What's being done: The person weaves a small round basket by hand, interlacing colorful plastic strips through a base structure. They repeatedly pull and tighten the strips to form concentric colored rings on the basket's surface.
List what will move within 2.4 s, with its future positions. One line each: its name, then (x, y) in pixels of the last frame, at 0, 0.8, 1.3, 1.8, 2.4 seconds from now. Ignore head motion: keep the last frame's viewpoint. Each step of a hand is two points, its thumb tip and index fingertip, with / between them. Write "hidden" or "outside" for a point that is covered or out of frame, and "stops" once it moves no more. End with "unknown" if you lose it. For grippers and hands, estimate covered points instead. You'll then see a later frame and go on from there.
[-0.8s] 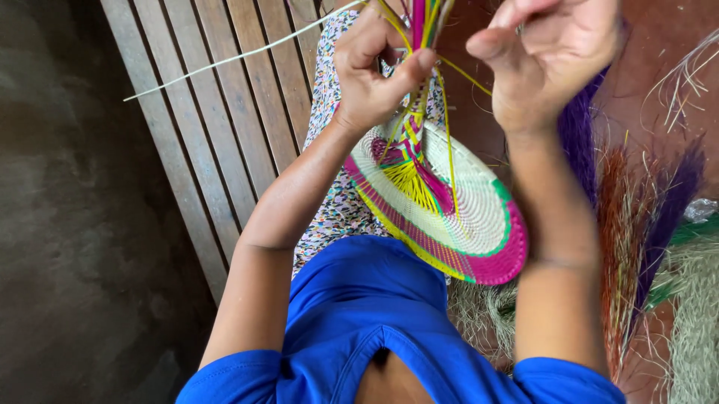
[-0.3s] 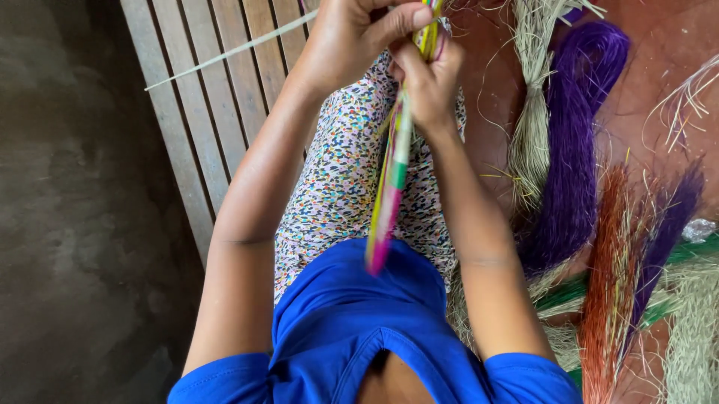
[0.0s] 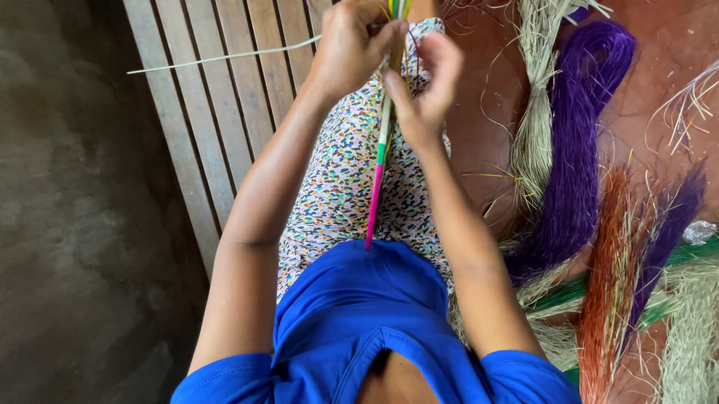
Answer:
left hand: (400, 22)/(376, 43) (383, 36)/(370, 48) (386, 26)/(360, 32) (396, 22)/(373, 35) (403, 41)/(365, 34)

